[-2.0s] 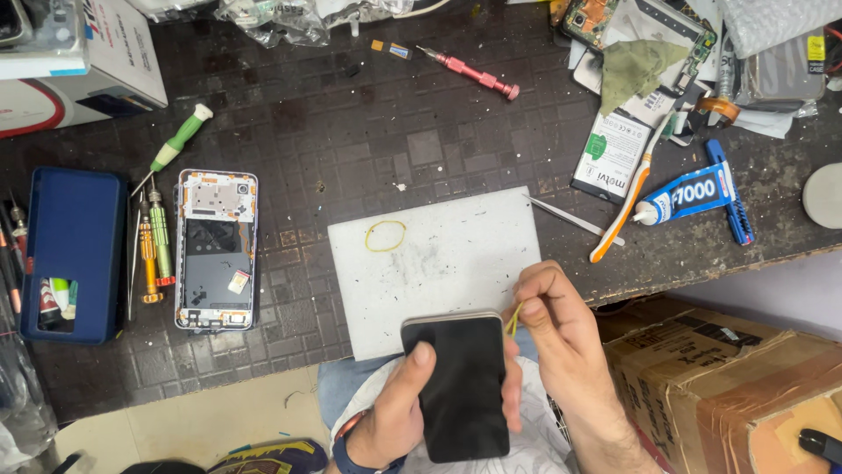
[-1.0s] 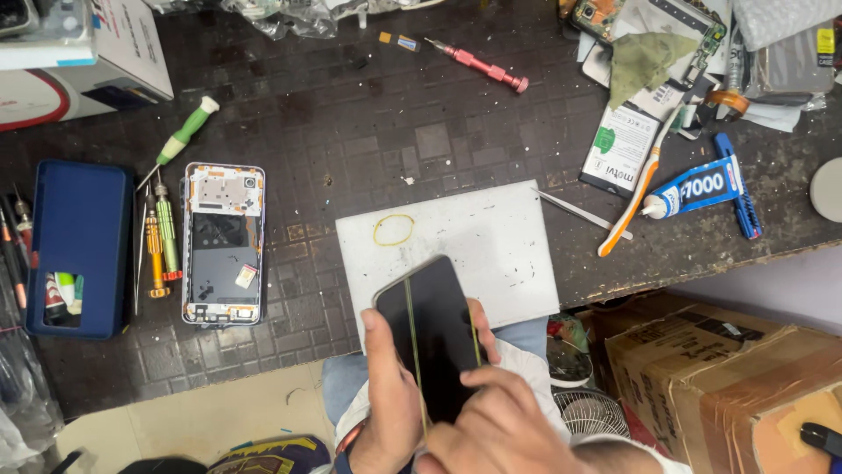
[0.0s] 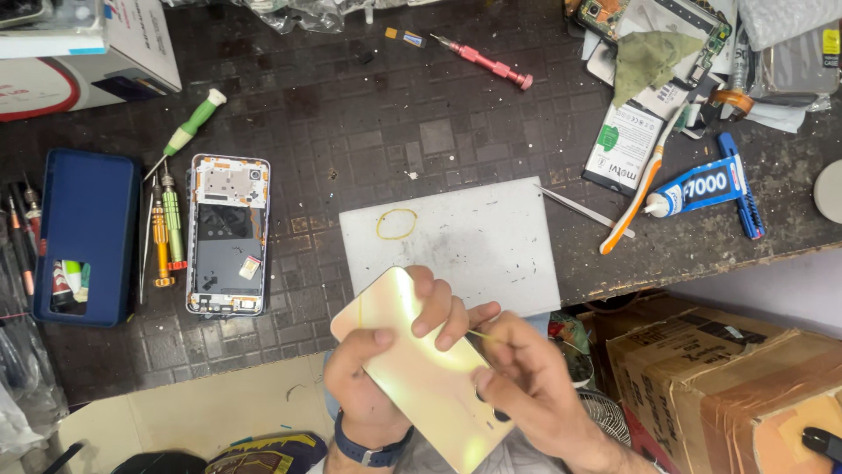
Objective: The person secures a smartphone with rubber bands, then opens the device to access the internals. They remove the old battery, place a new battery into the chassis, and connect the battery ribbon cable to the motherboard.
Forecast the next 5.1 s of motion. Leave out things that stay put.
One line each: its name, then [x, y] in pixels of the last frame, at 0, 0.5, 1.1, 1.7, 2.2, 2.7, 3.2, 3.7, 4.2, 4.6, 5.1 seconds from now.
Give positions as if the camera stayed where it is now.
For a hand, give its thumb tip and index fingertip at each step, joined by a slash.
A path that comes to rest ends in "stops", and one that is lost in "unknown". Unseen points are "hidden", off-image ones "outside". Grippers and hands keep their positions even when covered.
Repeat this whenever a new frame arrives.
peach-gold smartphone: [424, 371] [418, 352] [366, 336] [410, 356] [477, 399] [423, 371] [432, 352] [449, 364] [432, 356] [444, 378] [432, 376]
yellow rubber band: [482, 337] [455, 403] [408, 350] [429, 356] [480, 411] [430, 379] [437, 361] [441, 378] [424, 362] [438, 371] [457, 383]
yellow rubber band: [396, 224] [396, 224] [396, 224] [396, 224] [396, 224] [398, 229] [439, 263] [428, 317] [448, 336] [484, 414] [534, 330]
left hand: [382, 339]/[426, 291] [401, 320]/[397, 281] [302, 307]/[317, 291] [317, 320]/[363, 296] [434, 421]/[494, 380] [344, 315]/[466, 314] [369, 291]/[467, 298] [395, 295]/[471, 306] [352, 287]/[440, 297] [405, 318]/[457, 303] [419, 344]/[433, 293]
right hand: [489, 375]/[501, 367] [460, 441]/[482, 435] [454, 446]/[453, 410] [473, 395]/[517, 372] [496, 363]/[489, 352] [412, 254]/[405, 242] [466, 280]/[465, 270] [448, 337]/[450, 323] [590, 441]/[591, 407] [467, 456]/[496, 425] [544, 364]/[528, 358]

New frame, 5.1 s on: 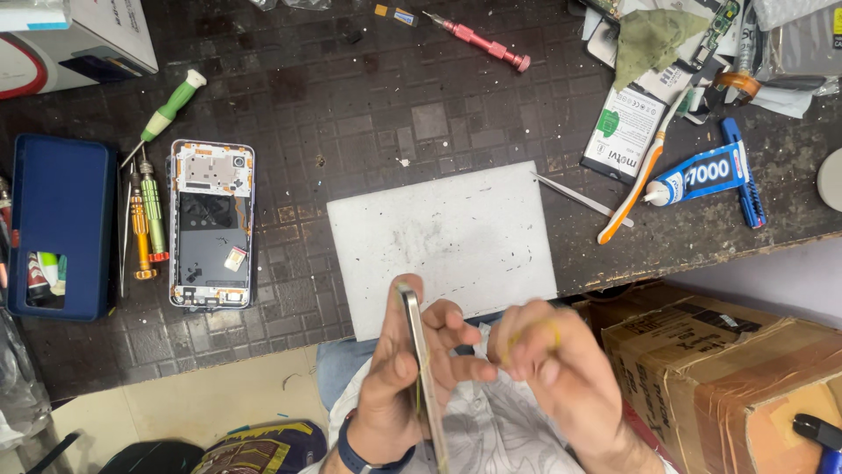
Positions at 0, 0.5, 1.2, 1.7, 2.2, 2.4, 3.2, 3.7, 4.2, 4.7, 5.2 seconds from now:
peach-gold smartphone: [425, 379] [473, 386] [470, 404] [453, 386] [442, 383] [441, 383] [413, 375] [417, 367] [443, 371] [434, 358] [474, 353]
yellow rubber band: [451, 385] [473, 401] [469, 400] [463, 396] [444, 379] [441, 380] [434, 406] [429, 427] [447, 398] [462, 375] [474, 356]
yellow rubber band: [533, 336] [507, 285] [460, 323] [446, 403] [456, 412] [452, 414] [462, 412] [433, 355] [457, 400] [465, 373] [473, 345]
left hand: [411, 347]/[426, 291] [411, 309]/[480, 281] [450, 321]/[495, 326] [386, 307]/[484, 345] [393, 292]/[442, 296] [398, 295]/[425, 290] [411, 350]/[440, 271] [358, 332]/[476, 251] [450, 328]/[472, 293] [431, 323]/[394, 272] [435, 295]/[448, 260]
right hand: [542, 368]/[526, 361] [583, 299]/[482, 297] [467, 363]/[466, 347] [481, 430]/[493, 414] [527, 466]/[535, 447] [533, 466]/[533, 450] [475, 455]/[499, 441] [475, 471]/[501, 434] [464, 450]/[484, 427] [478, 455]/[475, 442] [450, 453]/[505, 440]

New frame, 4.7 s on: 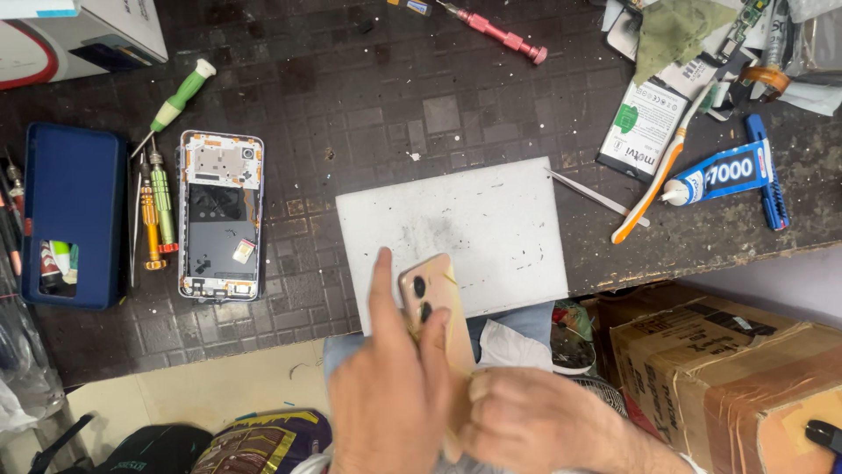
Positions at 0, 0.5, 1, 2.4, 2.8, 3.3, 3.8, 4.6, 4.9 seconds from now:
peach-gold smartphone: [442, 353] [484, 350] [482, 359] [443, 337] [404, 360] [383, 364] [387, 365] stops
yellow rubber band: [471, 372] [484, 352] hidden hidden [402, 365] [388, 390] [380, 393] [372, 384] [376, 385]
yellow rubber band: [474, 369] [484, 342] [486, 359] [446, 337] [462, 425] [410, 425] [421, 427] [415, 416] [421, 417]
left hand: [441, 317]/[404, 264] [445, 289]/[460, 253] [457, 292]/[477, 256] [491, 331]/[437, 284] [407, 337]/[419, 269] [327, 345]/[400, 273] [317, 337]/[395, 274] [316, 325]/[397, 279] [328, 325]/[416, 274]
right hand: [483, 452]/[481, 439] [455, 449]/[513, 440] [485, 445]/[496, 434] [474, 457]/[504, 451] [503, 448]/[519, 451] [494, 456]/[461, 457] [483, 435]/[492, 450] [495, 443]/[491, 450] [505, 432]/[485, 439]

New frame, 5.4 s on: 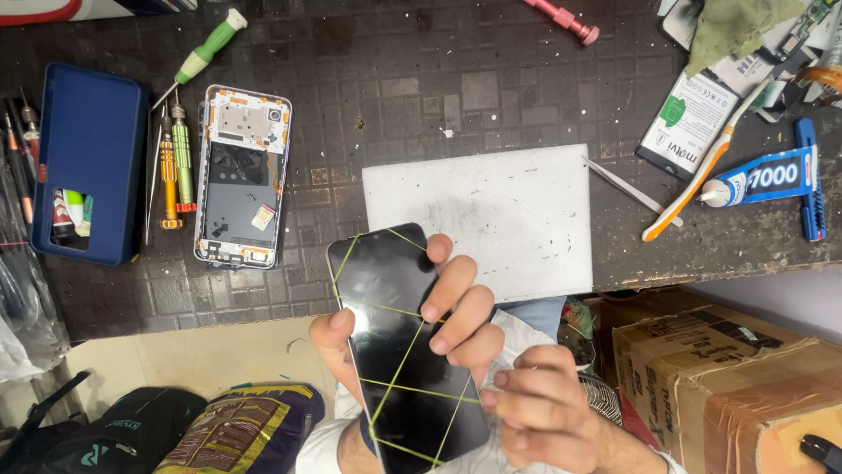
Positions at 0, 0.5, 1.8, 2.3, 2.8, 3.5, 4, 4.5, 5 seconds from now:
peach-gold smartphone: [405, 353] [473, 307] [417, 232] [443, 214] stops
yellow rubber band: [399, 370] [479, 309] [436, 240] [458, 218] stops
yellow rubber band: [421, 391] [480, 314] [423, 223] [436, 203] stops
blue and white glue tube: [759, 179] [759, 179] [759, 179] [759, 179] [741, 181] [743, 205] [768, 201] [798, 293] [450, 279]
left hand: [340, 317]/[434, 260] [474, 323]/[442, 242] [391, 220]/[347, 162] [432, 238]/[390, 180] [432, 258]/[407, 220] outside [467, 53]/outside [581, 341]/[581, 259] [489, 305]/[478, 264]
right hand: [502, 417]/[522, 428] [508, 371]/[517, 324] [532, 328]/[483, 344] [775, 239]/[808, 194] [762, 213]/[766, 162] [772, 228]/[795, 203] [776, 207]/[805, 211] [761, 280]/[793, 270] [754, 204]/[766, 172]

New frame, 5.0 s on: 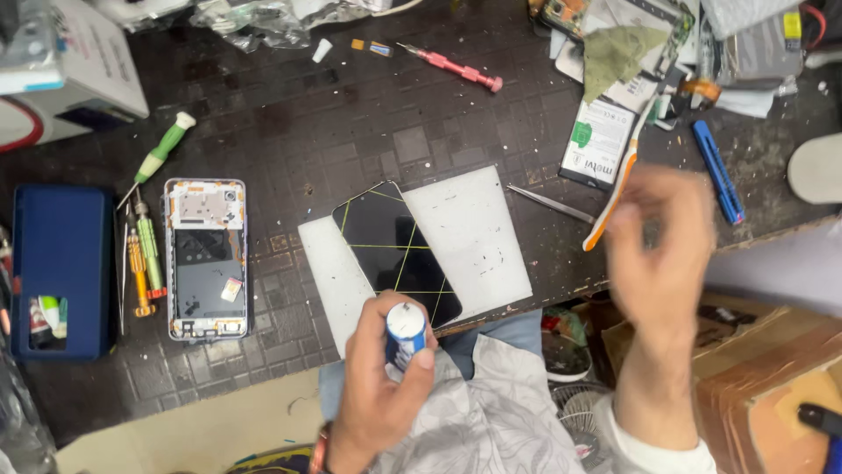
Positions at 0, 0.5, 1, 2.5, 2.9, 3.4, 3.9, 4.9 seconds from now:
blue and white glue tube: [407, 334] [407, 319] [407, 341] [428, 349] [428, 347] [430, 345] [424, 345] [506, 280]
white glue cap with pin: hidden hidden hidden [488, 317] [487, 314] [487, 311] [465, 319] [488, 199]
left hand: [439, 349]/[424, 316] [421, 347]/[447, 305] [392, 361]/[448, 323] [447, 369]/[473, 323] [446, 369]/[473, 323] [446, 366]/[473, 320] [451, 362]/[471, 312] [374, 319]/[404, 239]
right hand: [622, 226]/[621, 202] [639, 171]/[647, 156] [636, 167]/[650, 160] [494, 319]/[491, 301] [492, 316]/[489, 298] [490, 311]/[488, 295] [473, 318]/[472, 303] [523, 306]/[514, 297]

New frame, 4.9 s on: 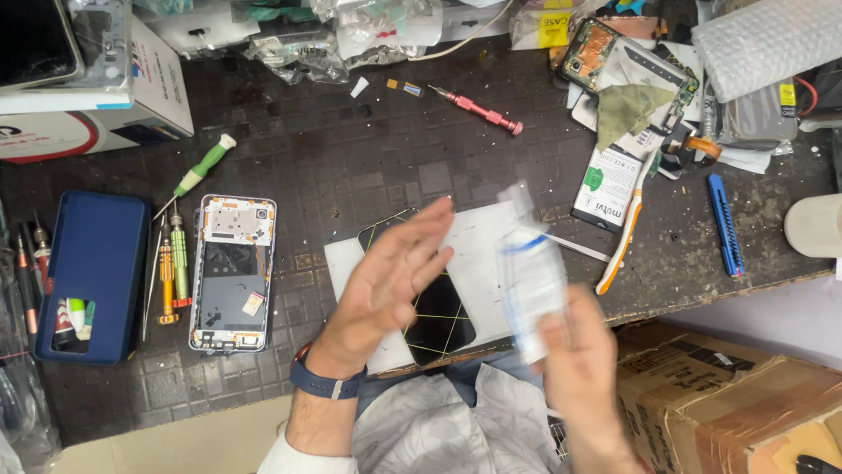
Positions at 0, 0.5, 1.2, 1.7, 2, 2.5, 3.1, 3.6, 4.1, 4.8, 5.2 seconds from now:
peach-gold smartphone: [424, 292] [424, 292] [424, 292] [424, 292] [424, 292] [424, 292] [424, 292] [413, 287] [449, 281] hidden hidden
yellow rubber band: [420, 283] [420, 283] [420, 283] [420, 283] [420, 283] [420, 283] [420, 283] [418, 291] [462, 285] hidden hidden
yellow rubber band: [439, 316] [439, 316] [439, 316] [439, 316] [439, 316] [439, 316] [439, 316] [405, 271] [444, 264] hidden hidden
opened phone with copper-covered circuit board: [629, 74] [629, 74] [629, 74] [630, 54] [643, 50] [563, 169] [309, 278] [283, 262] [288, 260] [289, 256] [297, 249]
olive green cloth: [626, 111] [626, 111] [626, 111] [626, 106] [631, 114] [623, 137] stops
left hand: [404, 312]/[434, 234] [317, 270]/[373, 239] [324, 269]/[374, 241] [329, 264]/[374, 238] [326, 265]/[372, 237] [401, 305]/[396, 224] [299, 328]/[328, 208] [285, 301]/[285, 213] [287, 293]/[289, 209] [279, 284]/[287, 197] [287, 272]/[294, 191]
right hand: [546, 311]/[536, 301] [714, 57]/[734, 13] [671, 89]/[702, 27] [659, 104]/[674, 36] [712, 79]/[701, 56] [605, 199]/[603, 185] [447, 326]/[450, 279] [410, 354]/[451, 271] [454, 347]/[493, 253] [693, 65]/outside [631, 62]/[656, 4]

